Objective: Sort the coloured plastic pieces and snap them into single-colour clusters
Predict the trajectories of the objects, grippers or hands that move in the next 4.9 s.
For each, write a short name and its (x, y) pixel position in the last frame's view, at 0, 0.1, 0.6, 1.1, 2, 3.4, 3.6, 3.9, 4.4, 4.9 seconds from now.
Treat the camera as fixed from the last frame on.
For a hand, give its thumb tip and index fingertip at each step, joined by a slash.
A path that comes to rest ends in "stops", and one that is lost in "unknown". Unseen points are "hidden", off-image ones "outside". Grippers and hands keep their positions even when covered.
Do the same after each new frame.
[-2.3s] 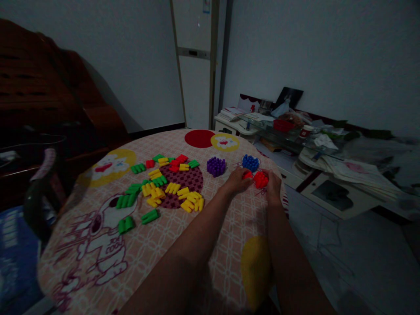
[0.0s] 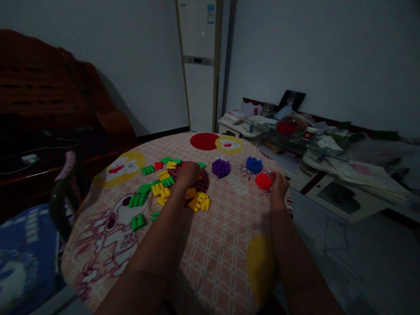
red plastic piece: (186, 167) (186, 167) (186, 167) (186, 167) (186, 167) hidden hidden (217, 165) hidden hidden
left hand: (199, 169)/(200, 172) (209, 174)/(207, 177) (214, 194)/(224, 186) (243, 182)/(240, 183) (252, 174)/(251, 176) (192, 168)/(192, 167) (193, 168)/(190, 170) (217, 159)/(213, 160) (264, 187)/(257, 178) (259, 187)/(253, 174)

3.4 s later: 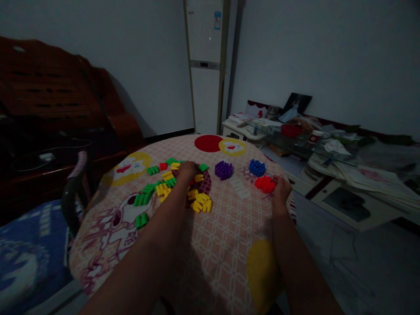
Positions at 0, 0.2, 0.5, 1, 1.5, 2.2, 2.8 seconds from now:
red plastic piece: (189, 181) (189, 181) (189, 181) (189, 181) (189, 181) (222, 184) (252, 187)
left hand: (196, 169)/(196, 169) (196, 169)/(193, 171) (220, 161)/(216, 162) (267, 191)/(260, 181) (262, 190)/(256, 177) (193, 181)/(187, 181) (250, 190)/(253, 185)

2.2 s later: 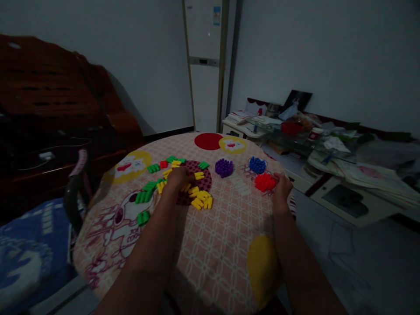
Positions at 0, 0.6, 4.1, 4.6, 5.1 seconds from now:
red plastic piece: (223, 182) (253, 185) hidden hidden hidden
left hand: (194, 179)/(188, 180) (251, 188)/(253, 183) (261, 195)/(258, 192) (226, 184)/(229, 180) (187, 182)/(190, 181)
right hand: (282, 174)/(274, 175) (283, 174)/(274, 175) (285, 176)/(276, 176) (245, 198)/(245, 196) (247, 201)/(245, 201)

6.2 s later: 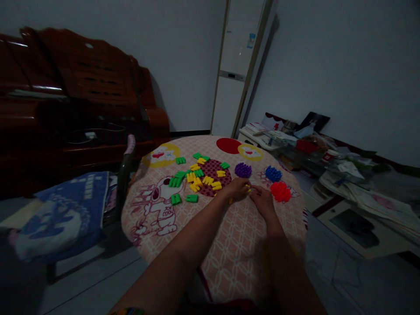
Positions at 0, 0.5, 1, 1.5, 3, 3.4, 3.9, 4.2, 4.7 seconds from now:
yellow plastic piece: (208, 180) (208, 180) (220, 180) (231, 179) hidden hidden hidden hidden hidden
yellow plastic piece: (221, 173) (221, 173) (221, 173) hidden hidden (228, 178) (238, 184) (244, 187) hidden
left hand: (247, 189)/(251, 189) (240, 186)/(248, 175) (213, 187)/(216, 183) (230, 183)/(232, 177) (224, 177)/(227, 172) (227, 172)/(229, 171) unknown

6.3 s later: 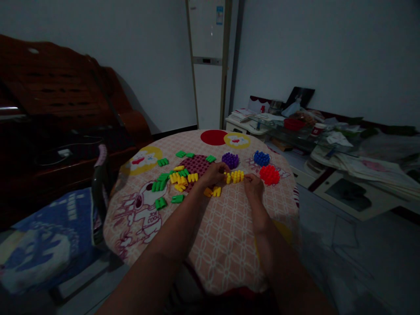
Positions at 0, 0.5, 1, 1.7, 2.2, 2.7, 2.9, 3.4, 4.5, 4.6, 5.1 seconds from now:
yellow plastic piece: (179, 168) (179, 168) (202, 170) (239, 172) (240, 179) (241, 185) (242, 188) (244, 185) hidden hidden hidden
left hand: (225, 177)/(229, 174) (225, 178)/(228, 172) (184, 167)/(184, 166) (238, 175)/(242, 171) (240, 172)/(242, 171) (231, 186)/(231, 173) (231, 185)/(231, 175) (233, 185)/(233, 178) (234, 185)/(233, 176) (234, 185)/(233, 177) (231, 184)/(232, 171)

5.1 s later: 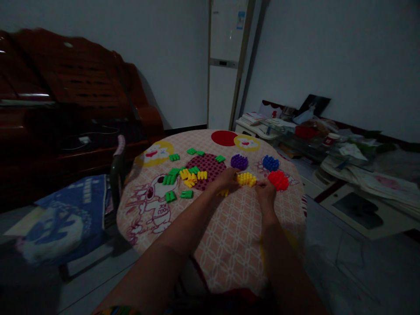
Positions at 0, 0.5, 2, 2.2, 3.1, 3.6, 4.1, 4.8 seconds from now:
yellow plastic piece: (184, 173) hidden (240, 182) (239, 183) hidden hidden hidden hidden
yellow plastic piece: (192, 178) (192, 178) (192, 178) (192, 178) (192, 178) (205, 175) (219, 171) hidden
left hand: (238, 185)/(240, 173) (186, 171)/(185, 167) (237, 184)/(241, 179) (235, 189)/(230, 182) (223, 177)/(221, 174) (197, 180)/(194, 178) (219, 172)/(218, 170) (246, 186)/(247, 184)

